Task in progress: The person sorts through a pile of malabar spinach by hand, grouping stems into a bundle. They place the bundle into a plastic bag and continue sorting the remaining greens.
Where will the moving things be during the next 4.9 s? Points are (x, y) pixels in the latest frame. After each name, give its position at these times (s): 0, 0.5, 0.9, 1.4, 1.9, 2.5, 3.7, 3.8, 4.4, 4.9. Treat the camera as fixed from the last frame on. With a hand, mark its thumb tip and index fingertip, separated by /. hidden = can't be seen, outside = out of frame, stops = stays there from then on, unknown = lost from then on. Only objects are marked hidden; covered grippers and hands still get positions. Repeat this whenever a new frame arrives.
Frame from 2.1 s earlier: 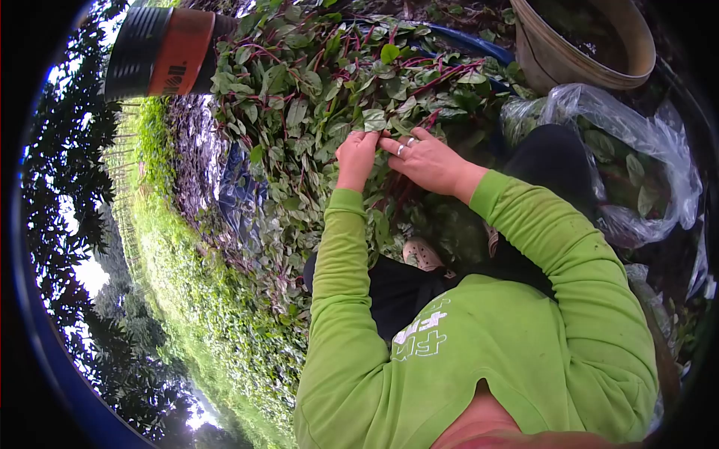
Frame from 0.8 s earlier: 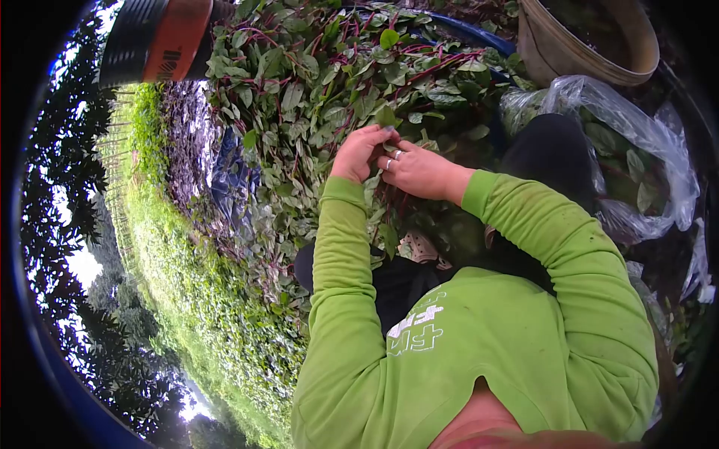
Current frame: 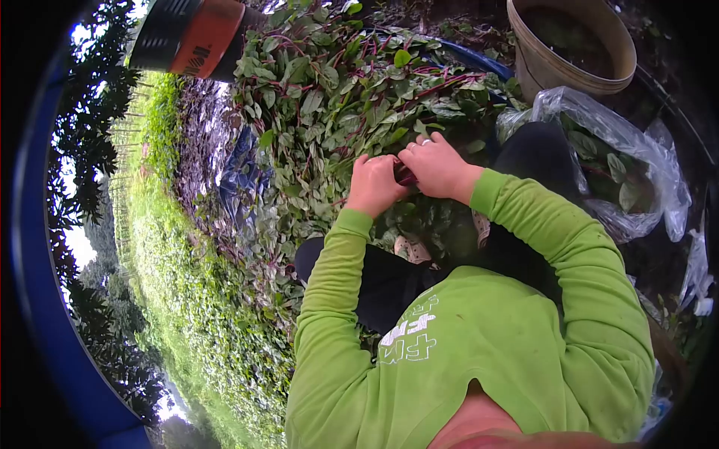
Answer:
bundle of red-stemmed malabar spinach: (418, 186) (418, 163) (419, 154) (416, 164) (405, 180) (416, 180) (420, 185) (416, 186) (414, 179) (411, 180)
leafy red spinach stem: hidden hidden hidden hidden hidden (380, 108) (338, 102) (328, 98) (387, 155) hidden
left hand: (409, 190)/(398, 166) (395, 120)/(385, 110) (366, 90)/(351, 79) (330, 111)/(328, 97) (378, 101)/(384, 96) (369, 126)/(367, 107) (336, 121)/(336, 106) (326, 117)/(328, 104) (384, 155)/(393, 151) (351, 128)/(349, 124)
right hand: (419, 179)/(411, 162) (419, 144)/(417, 141) (418, 134)/(419, 134) (421, 148)/(419, 147) (401, 159)/(401, 155) (413, 164)/(402, 161) (429, 170)/(421, 167) (425, 172)/(418, 169) (417, 166)/(414, 162) (413, 166)/(413, 164)

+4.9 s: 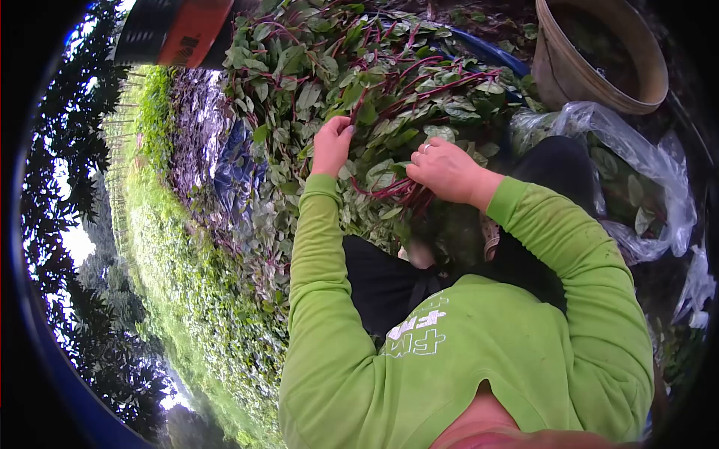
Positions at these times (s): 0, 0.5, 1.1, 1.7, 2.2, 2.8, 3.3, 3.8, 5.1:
bundle of red-stemmed malabar spinach: (422, 193) (417, 193) (420, 184) (423, 185) (423, 195) (410, 196) (410, 204) (413, 219) (431, 175)
left hand: (354, 128)/(351, 123) (374, 118)/(367, 109) (379, 107)/(369, 99) (387, 163)/(394, 151) (407, 172)/(410, 163) (385, 173)/(383, 160) (321, 161)/(306, 143) (406, 179)/(409, 176) (428, 155)/(418, 135)
right hand: (425, 177)/(425, 174) (422, 178)/(420, 174) (423, 167)/(424, 165) (428, 168)/(426, 165) (431, 174)/(428, 172) (421, 181)/(420, 179) (418, 195)/(417, 192) (417, 202)/(417, 199) (445, 164)/(438, 158)

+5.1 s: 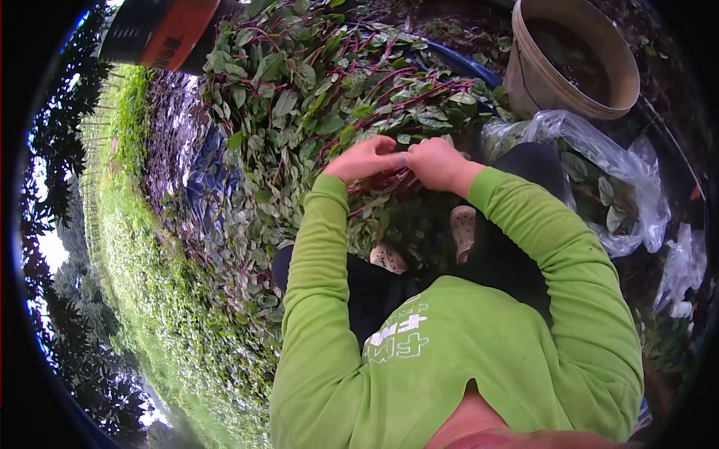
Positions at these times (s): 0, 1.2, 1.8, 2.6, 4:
bundle of red-stemmed malabar spinach: (404, 182) (394, 189) (395, 180) (403, 192) (393, 191)
small bunch of spinach stems: hidden hidden hidden (411, 90) (345, 103)
left hand: (402, 162)/(392, 142) (303, 152)/(308, 144) (363, 137)/(362, 132) (393, 107)/(397, 92) (325, 129)/(329, 120)
right hand: (418, 171)/(412, 165) (414, 183)/(393, 173) (401, 162)/(398, 154) (406, 172)/(402, 168) (406, 176)/(402, 173)

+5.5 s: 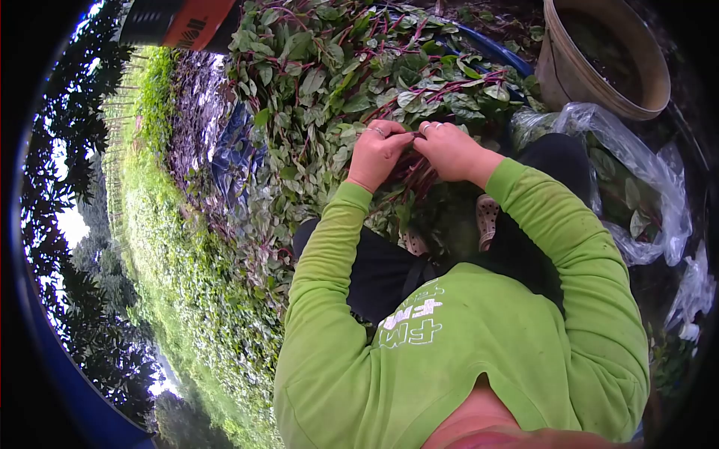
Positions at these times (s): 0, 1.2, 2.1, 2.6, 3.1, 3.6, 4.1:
bundle of red-stemmed malabar spinach: (422, 173) (425, 183) (429, 195) (423, 197) (424, 179) (416, 172) (420, 166)
left hand: (403, 143)/(409, 136) (440, 194)/(409, 157) (419, 205)/(415, 184) (429, 203)/(415, 176) (395, 142)/(391, 126) (370, 139)/(374, 135) (310, 142)/(301, 136)
right hand: (434, 160)/(425, 148) (434, 175)/(423, 167) (420, 162)/(416, 148) (410, 240)/(358, 196) (442, 171)/(435, 163) (430, 155)/(426, 149) (441, 160)/(429, 148)

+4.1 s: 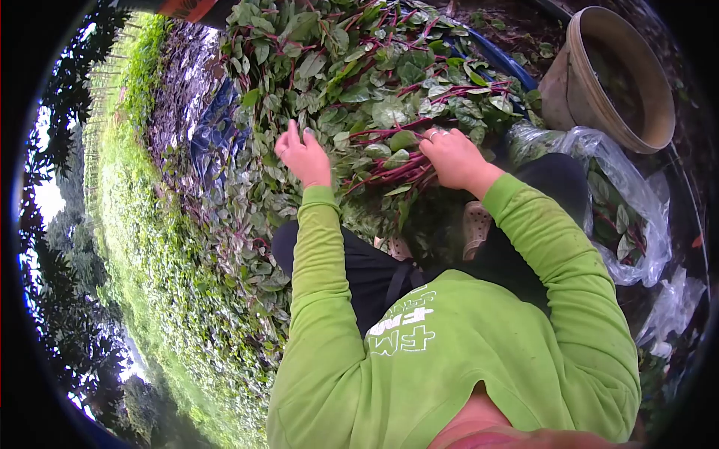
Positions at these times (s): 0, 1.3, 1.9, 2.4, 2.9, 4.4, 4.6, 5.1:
bundle of red-stemmed malabar spinach: (418, 168) (413, 192) (414, 183) (412, 189) (415, 191) (415, 183) (413, 184) (412, 189)
left hand: (304, 129)/(295, 122) (393, 153)/(392, 159) (389, 139)/(395, 130) (362, 154)/(356, 143) (352, 161)/(356, 160) (377, 116)/(374, 92) (384, 108)/(386, 100) (388, 154)/(394, 143)
right hand: (441, 164)/(430, 151) (424, 180)/(417, 174) (431, 173)/(416, 160) (423, 173)/(418, 167) (424, 179)/(400, 162) (433, 180)/(426, 167) stops

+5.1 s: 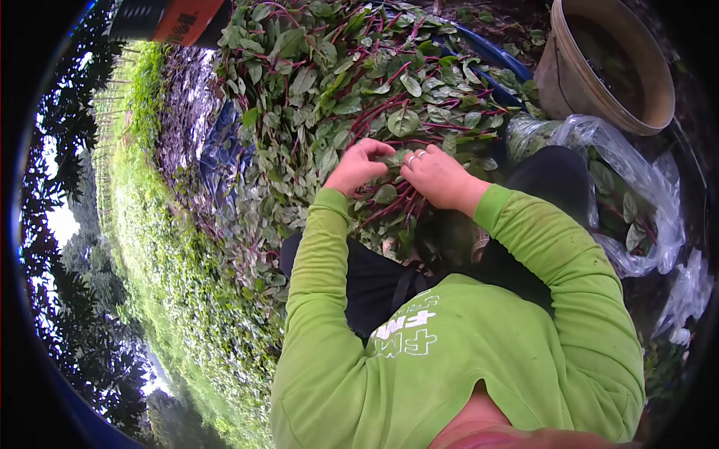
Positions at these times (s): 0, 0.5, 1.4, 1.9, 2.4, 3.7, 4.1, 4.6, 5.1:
bundle of red-stemmed malabar spinach: (409, 195) (409, 195) (413, 197) (394, 233) (410, 246) (416, 195) (408, 211) (412, 200) (412, 203)
left hand: (382, 163)/(387, 151) (373, 122)/(369, 109) (398, 176)/(403, 167) (378, 204)/(380, 186) (409, 232)/(411, 212) (367, 125)/(370, 117) (375, 141)/(380, 129) (375, 99)/(375, 92) (362, 123)/(368, 110)
right hand: (424, 183)/(416, 175) (428, 188)/(405, 172) (427, 180)/(400, 156) (424, 217)/(390, 225) (426, 235)/(402, 241) (432, 188)/(423, 176) (420, 196)/(411, 188) (427, 191)/(420, 180) (430, 194)/(422, 185)

